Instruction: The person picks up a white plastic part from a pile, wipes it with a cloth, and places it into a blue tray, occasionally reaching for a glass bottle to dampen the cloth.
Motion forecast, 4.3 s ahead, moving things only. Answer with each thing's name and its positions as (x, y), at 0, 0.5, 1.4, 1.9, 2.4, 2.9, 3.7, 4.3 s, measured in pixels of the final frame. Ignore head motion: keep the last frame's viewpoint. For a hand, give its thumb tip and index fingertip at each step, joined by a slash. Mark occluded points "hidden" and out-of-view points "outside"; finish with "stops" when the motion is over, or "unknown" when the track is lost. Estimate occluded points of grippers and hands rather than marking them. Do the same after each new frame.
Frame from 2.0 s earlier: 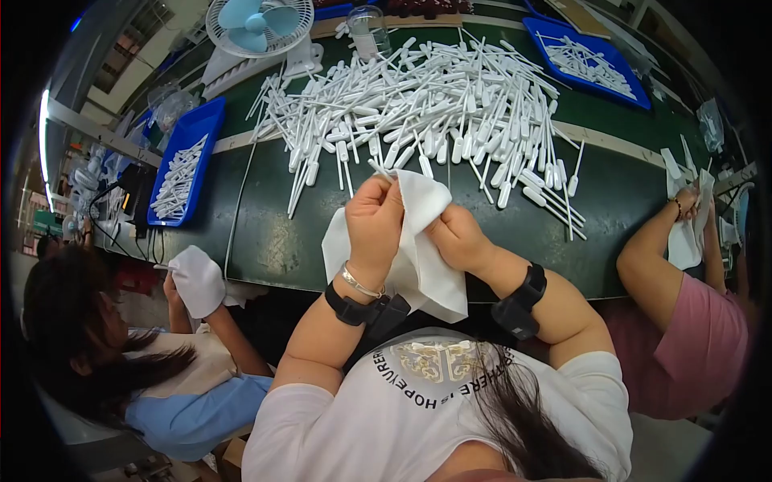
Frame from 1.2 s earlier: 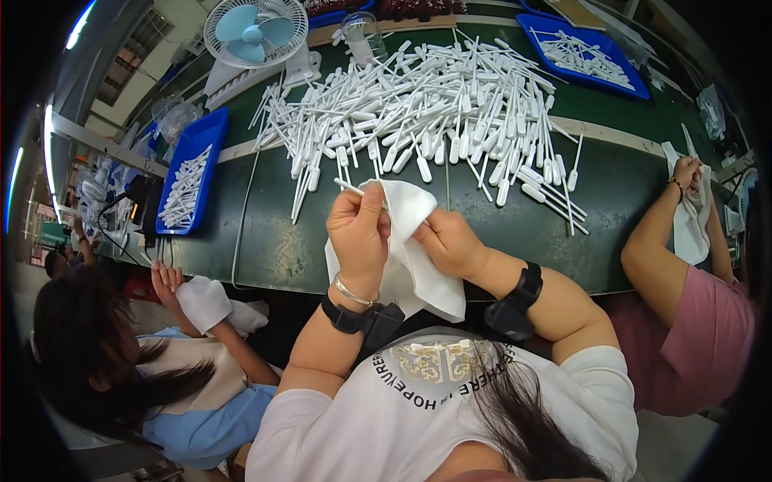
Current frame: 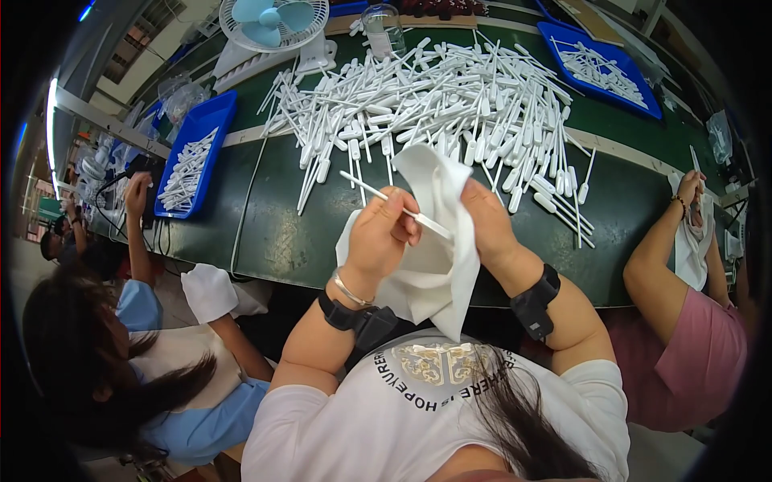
white cloth: (428, 241) (439, 227) (444, 225) (429, 247) (435, 211) (436, 227) (456, 210) (425, 216)
white plastic long-stemmed part: (398, 206) (389, 209) (374, 214) (391, 204) (384, 213) (394, 241) (360, 235) (403, 234)
white plastic long-stemmed part: hidden (407, 142) (405, 200) (421, 203) (426, 183) (423, 191) (417, 203) hidden
left hand: (394, 192)/(411, 207) (409, 158)/(395, 155) (398, 216)/(402, 218) (420, 207)/(425, 203) (419, 216)/(419, 209) (427, 247)/(425, 240) (395, 243)/(399, 241) (422, 234)/(428, 236)
right hand: (464, 183)/(435, 181) (499, 160)/(467, 153) (491, 161)/(461, 148) (437, 243)/(423, 230) (438, 214)/(428, 193) (449, 199)/(444, 177) (499, 163)/(487, 141) (438, 220)/(421, 208)

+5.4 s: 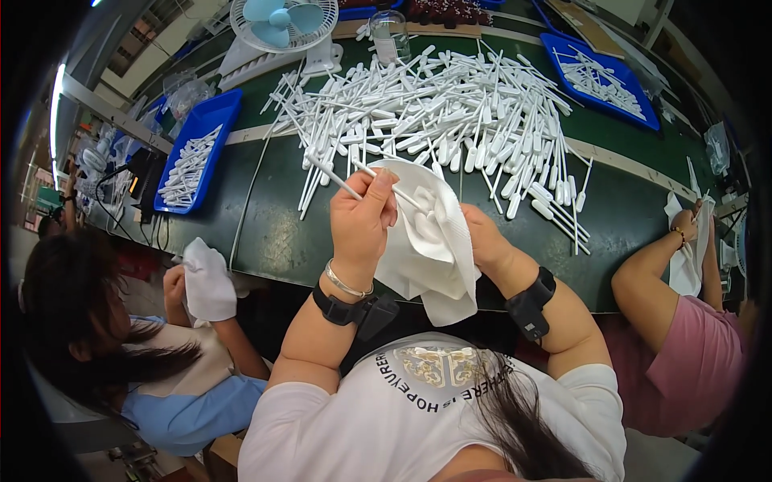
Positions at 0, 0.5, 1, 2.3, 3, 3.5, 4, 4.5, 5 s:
white cloth: (428, 241) (420, 248) (432, 236) (419, 248) (458, 217) (436, 232) (433, 233) (432, 232) (425, 231)
white plastic long-stemmed part: (350, 190) (359, 195) (313, 191) (327, 198) (402, 269) (324, 159) hidden hidden hidden
white plastic long-stemmed part: (392, 188) (387, 181) (371, 194) (353, 179) (418, 263) (330, 150) hidden hidden hidden
left hand: (382, 174)/(393, 183) (397, 180)/(399, 191) (343, 166)/(343, 188) (372, 186)/(381, 186) (424, 235)/(427, 248) (313, 128)/(320, 126) (236, 124)/(228, 126) (207, 137)/(200, 124) (330, 143)/(326, 141)
right hand: (437, 217)/(418, 215) (429, 220)/(422, 199) (444, 202)/(437, 184) (436, 220)/(422, 213) (499, 167)/(478, 155) (485, 175)/(462, 168) (483, 185)/(464, 178) (477, 193)/(463, 184) (469, 188)/(452, 182)

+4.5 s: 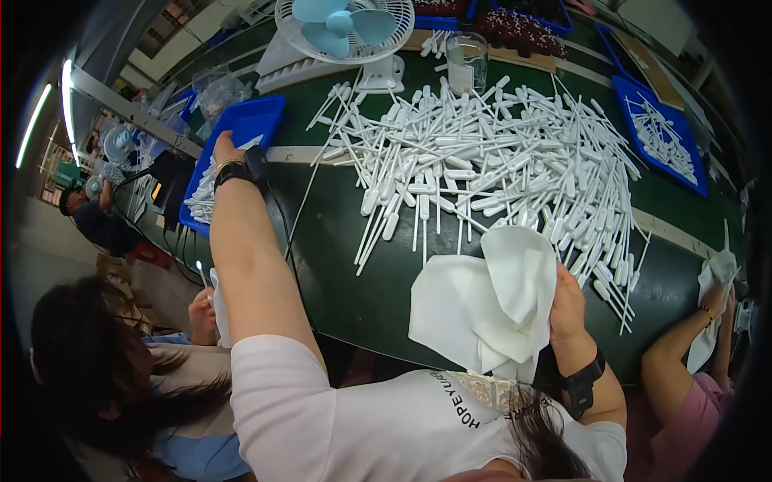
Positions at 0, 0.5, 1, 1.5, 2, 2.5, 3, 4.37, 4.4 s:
white cloth: (495, 304) (492, 310) (496, 312) (492, 314) (502, 307) (505, 319) (516, 314) (521, 330) (523, 328)
white plastic long-stemmed part: hidden hidden (392, 230) (452, 291) (477, 276) (499, 298) (518, 277) (520, 312) (520, 313)
left hand: (239, 148)/(232, 132) (394, 190)/(388, 185) (396, 242)/(390, 246) (453, 299)/(461, 300) (480, 304)/(474, 310) (501, 302)/(501, 301) (517, 295)/(518, 289) (491, 319)/(506, 345) (489, 320)/(502, 347)
right hand: (546, 271)/(533, 256) (543, 271)/(526, 261) (544, 267)/(526, 260) (527, 263)/(509, 260) (557, 258)/(531, 248) (562, 275)/(540, 262) (539, 286)/(522, 282) (544, 308)/(539, 261) (551, 305)/(546, 258)

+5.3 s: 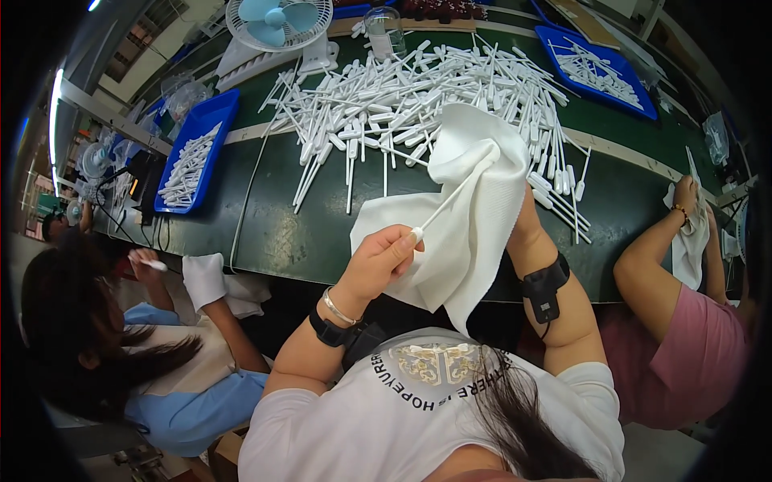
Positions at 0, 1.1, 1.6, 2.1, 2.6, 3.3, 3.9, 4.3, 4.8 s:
white cloth: (458, 219) (460, 216) (449, 234) (458, 202) (438, 227) (430, 241) (430, 239) (436, 236) (428, 250)
white plastic long-stemmed part: (439, 210) (426, 217) (430, 223) (419, 175) (414, 178) (408, 182) (409, 176) (372, 183) (408, 186)
left hand: (409, 235)/(420, 252) (395, 238)/(410, 257) (413, 247)/(407, 244) (408, 207)/(427, 217) (421, 197)/(422, 200) (403, 170)/(411, 180) (401, 162)/(408, 178) (335, 157)/(352, 165) (405, 183)/(415, 190)
right hand: (493, 169)/(475, 149) (490, 171)/(465, 161) (475, 175)/(459, 165) (482, 161)/(451, 157) (444, 195)/(431, 192) (436, 214)/(423, 205) (430, 215)/(421, 197) (458, 193)/(442, 177) (430, 226)/(415, 208)

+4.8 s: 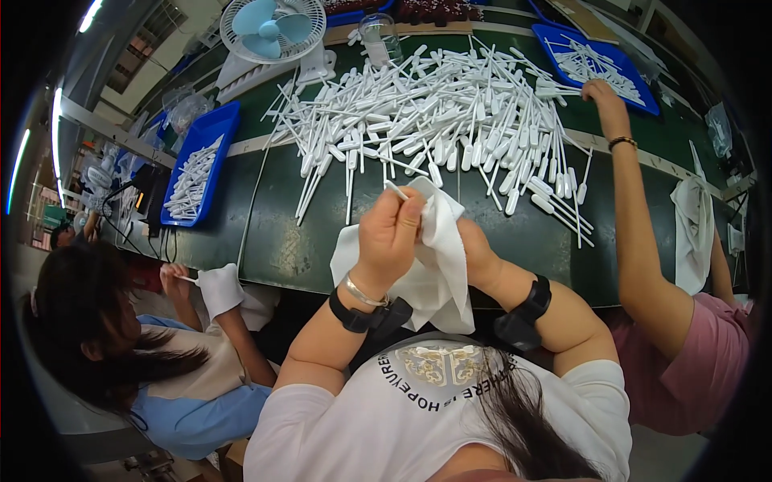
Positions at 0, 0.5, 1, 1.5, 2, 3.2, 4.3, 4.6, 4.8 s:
white cloth: (428, 259) (436, 257) (438, 253) (437, 254) (450, 245) (443, 239) (443, 225) (448, 217) (447, 219)
white plastic long-stemmed part: (405, 198) (408, 214) (441, 288) (381, 214) (337, 161) (344, 197) (327, 41) (350, 35) (357, 32)
white plastic long-stemmed part: hidden hidden hidden (371, 145) (358, 145) (381, 190) hidden hidden hidden
clear glass bottle: (380, 40) (380, 40) (380, 40) (380, 40) (380, 40) (380, 40) (366, 43) (389, 39) (396, 38)
left hand: (402, 195)/(412, 201) (401, 212)/(410, 210) (449, 262)/(447, 250) (372, 155)/(371, 146) (362, 165)/(360, 162) (367, 198)/(378, 201) (348, 52)/(353, 56) (368, 48)/(375, 51) (375, 46)/(379, 50)
right hand: (429, 236)/(414, 218) (435, 225)/(421, 214) (433, 221)/(422, 214) (447, 193)/(434, 191) (470, 180)/(457, 173) (457, 180)/(440, 178) (455, 182)/(433, 184) (460, 183)/(442, 185) (458, 187)/(440, 188)

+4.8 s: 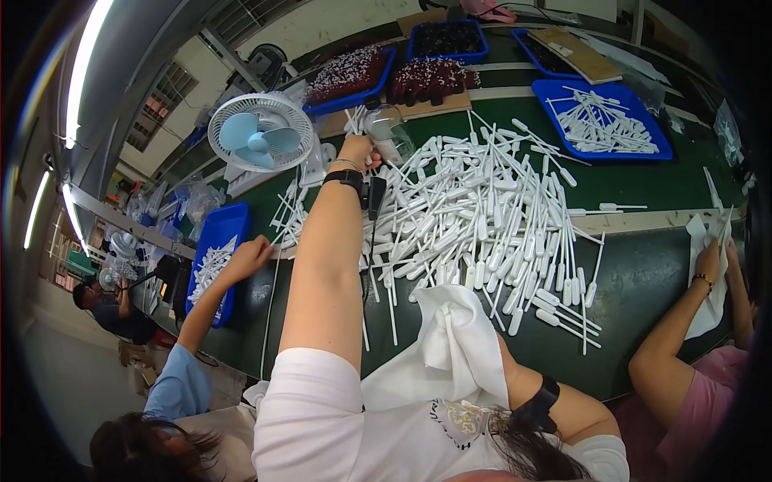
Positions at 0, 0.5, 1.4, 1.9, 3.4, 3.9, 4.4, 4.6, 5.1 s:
white cloth: (446, 352) (442, 352) (455, 345) (434, 379) (450, 374) (444, 371) (435, 373) (445, 367) (452, 355)
white plastic long-stemmed part: (352, 125) (321, 120) (357, 106) (195, 234) hidden hidden hidden hidden hidden
white plastic long-stemmed part: hidden hidden hidden hidden (344, 279) (418, 345) (427, 365) (424, 354) (418, 366)
left hand: (372, 139)/(377, 143) (335, 128)/(336, 135) (355, 124)/(354, 127) (212, 231)/(213, 224) (350, 302)/(346, 292) (425, 364)/(420, 354) (432, 376)/(432, 376) (424, 378)/(429, 379) (413, 378)/(422, 381)
right hand: (456, 321)/(441, 318) (454, 318)/(439, 312) (463, 314)/(440, 308) (453, 331)/(439, 327) (462, 325)/(446, 327) (444, 336)/(433, 322) (438, 356)/(425, 339) (448, 335)/(435, 321) (470, 313)/(444, 309)

